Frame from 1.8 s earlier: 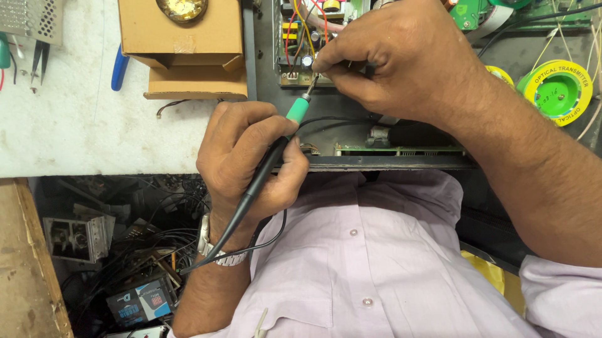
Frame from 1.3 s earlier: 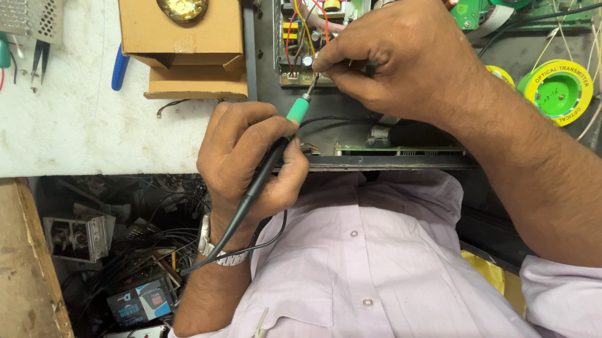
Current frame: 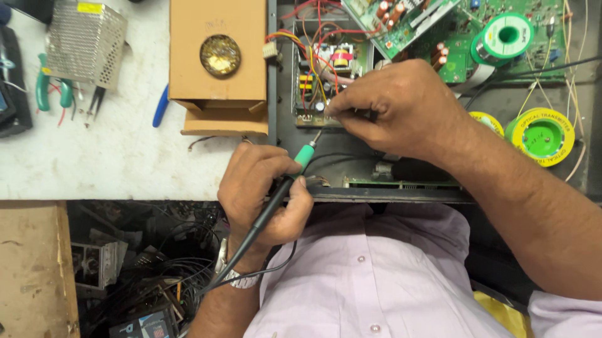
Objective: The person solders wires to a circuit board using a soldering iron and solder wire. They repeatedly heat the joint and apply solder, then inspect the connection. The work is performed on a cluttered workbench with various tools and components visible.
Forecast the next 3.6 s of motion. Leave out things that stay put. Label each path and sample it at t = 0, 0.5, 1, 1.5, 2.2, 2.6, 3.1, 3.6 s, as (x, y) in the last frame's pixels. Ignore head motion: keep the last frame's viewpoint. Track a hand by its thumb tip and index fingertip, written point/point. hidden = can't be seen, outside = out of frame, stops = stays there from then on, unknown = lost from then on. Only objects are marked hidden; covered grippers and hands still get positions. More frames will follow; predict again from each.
thin red wire: (334, 73) (334, 73) (334, 73) (334, 73) (334, 73) (345, 34) (359, 29) (354, 29)
left hand: (296, 179)/(291, 166) (298, 180)/(291, 167) (297, 182)/(292, 170) (298, 182)/(294, 168) (291, 180)/(287, 168) (289, 181)/(282, 169) stops
right hand: (339, 119)/(333, 109) (340, 121)/(334, 109) (341, 122)/(333, 110) (341, 121)/(333, 109) (382, 48)/(387, 13) (371, 43)/(383, 27) (405, 24)/(407, 18) (384, 47)/(406, 27)

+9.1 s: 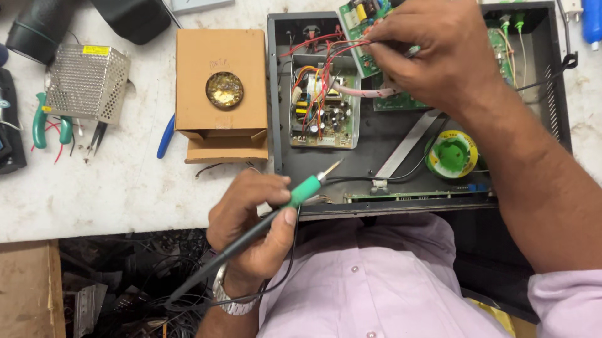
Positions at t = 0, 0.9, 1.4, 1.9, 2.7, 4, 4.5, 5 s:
soldering iron with green grip: (266, 223) (322, 114) (322, 108) (311, 104) (311, 106) (208, 211) (200, 108) (187, 128)
thin red wire: (340, 51) (351, 54) (355, 52) (353, 53) (351, 53) (330, 97) (330, 95) (340, 88)
left hand: (289, 206)/(281, 192) (342, 100)/(332, 78) (341, 96)/(333, 70) (333, 91)/(329, 73) (332, 92)/(328, 74) (215, 205)/(195, 188) (244, 101)/(204, 74) (207, 129)/(185, 97)
right hand: (380, 46)/(376, 42) (382, 48)/(382, 40) (384, 45)/(383, 38) (383, 46)/(381, 39) (385, 48)/(382, 39) (368, 135)/(354, 121) (368, 130)/(355, 113) (366, 135)/(349, 119)

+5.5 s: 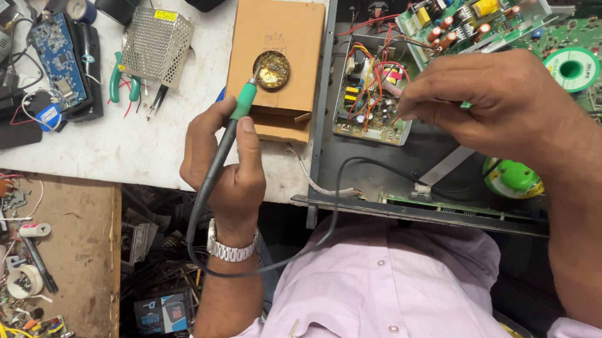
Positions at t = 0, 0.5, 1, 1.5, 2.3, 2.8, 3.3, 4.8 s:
soldering iron with green grip: (229, 133) (233, 130) (225, 136) (220, 134) (205, 114) (212, 158) (312, 206) (366, 183)
green solder wire spool: (570, 71) (570, 71) (570, 71) (570, 71) (570, 71) (570, 71) hidden outside
thin red wire: (397, 66) (394, 62) (396, 62) (394, 62) (402, 61) (398, 60) (393, 64) (438, 72)
left hand: (242, 119)/(228, 101) (246, 114)/(233, 99) (238, 118)/(224, 104) (242, 113)/(225, 87) (234, 100)/(204, 70) (225, 142)/(205, 124) (327, 195)/(312, 171) (362, 187)/(377, 164)
right hand: (413, 119)/(403, 99) (413, 110)/(411, 91) (411, 108)/(406, 89) (408, 110)/(405, 92) (408, 109)/(405, 90) (408, 106)/(407, 89) (419, 91)/(413, 66) outside

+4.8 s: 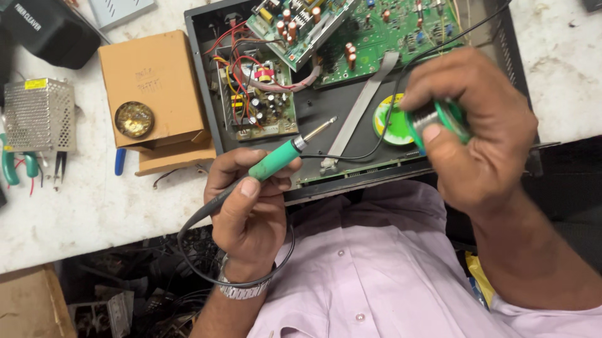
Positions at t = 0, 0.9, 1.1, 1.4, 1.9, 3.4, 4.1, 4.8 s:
soldering iron with green grip: (254, 177) (254, 179) (255, 180) (255, 178) (175, 161) (153, 139) (181, 138) (114, 128)
round flux tin: (134, 120) (134, 120) (134, 120) (134, 120) (134, 120) (211, 119) (221, 121) (143, 107)
green solder wire spool: (437, 124) (414, 149) (408, 146) (407, 142) (410, 81) (392, 35) stops
thin red wire: (241, 73) (241, 73) (241, 73) (241, 73) hidden (220, 87) (222, 89) (221, 81)
left hand: (249, 182)/(260, 157) (238, 184)/(255, 162) (241, 185)/(257, 163) (241, 186)/(256, 163) (157, 184)/(165, 144) (223, 141)/(159, 107) (234, 136)/(188, 106) (159, 102)/(103, 84)
right hand: (424, 118)/(410, 100) (352, 152)/(357, 139) (348, 147)/(352, 134) (348, 142)/(353, 132) (385, 87)/(378, 65) (263, 95)/(251, 87) (253, 103)/(249, 95) (249, 103)/(249, 94)

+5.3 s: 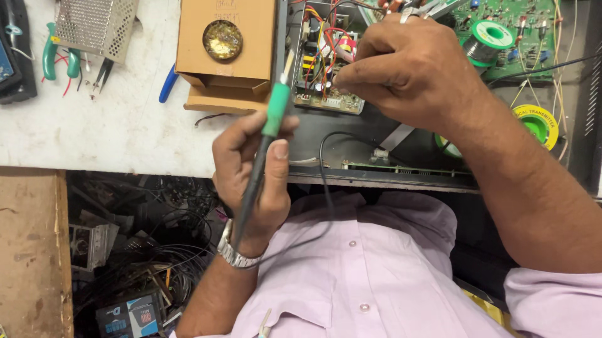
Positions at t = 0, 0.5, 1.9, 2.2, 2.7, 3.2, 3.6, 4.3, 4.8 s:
soldering iron with green grip: (266, 146) (272, 168) (288, 166) (291, 164) (291, 164) (292, 164) (287, 169) stops
thin red wire: (329, 52) (322, 79) (330, 56) (333, 57) (332, 56) (333, 55) (333, 56) (333, 56) (333, 50)
left hand: (278, 143)/(255, 114) (286, 154)/(275, 142) (303, 155)/(301, 142) (304, 156)/(302, 141) (303, 155)/(303, 142) (304, 155)/(304, 143) (299, 160)/(296, 147) stops
right hand: (346, 88)/(336, 82) (347, 92)/(336, 96) (340, 96)/(334, 97) (337, 99)/(331, 95) stops

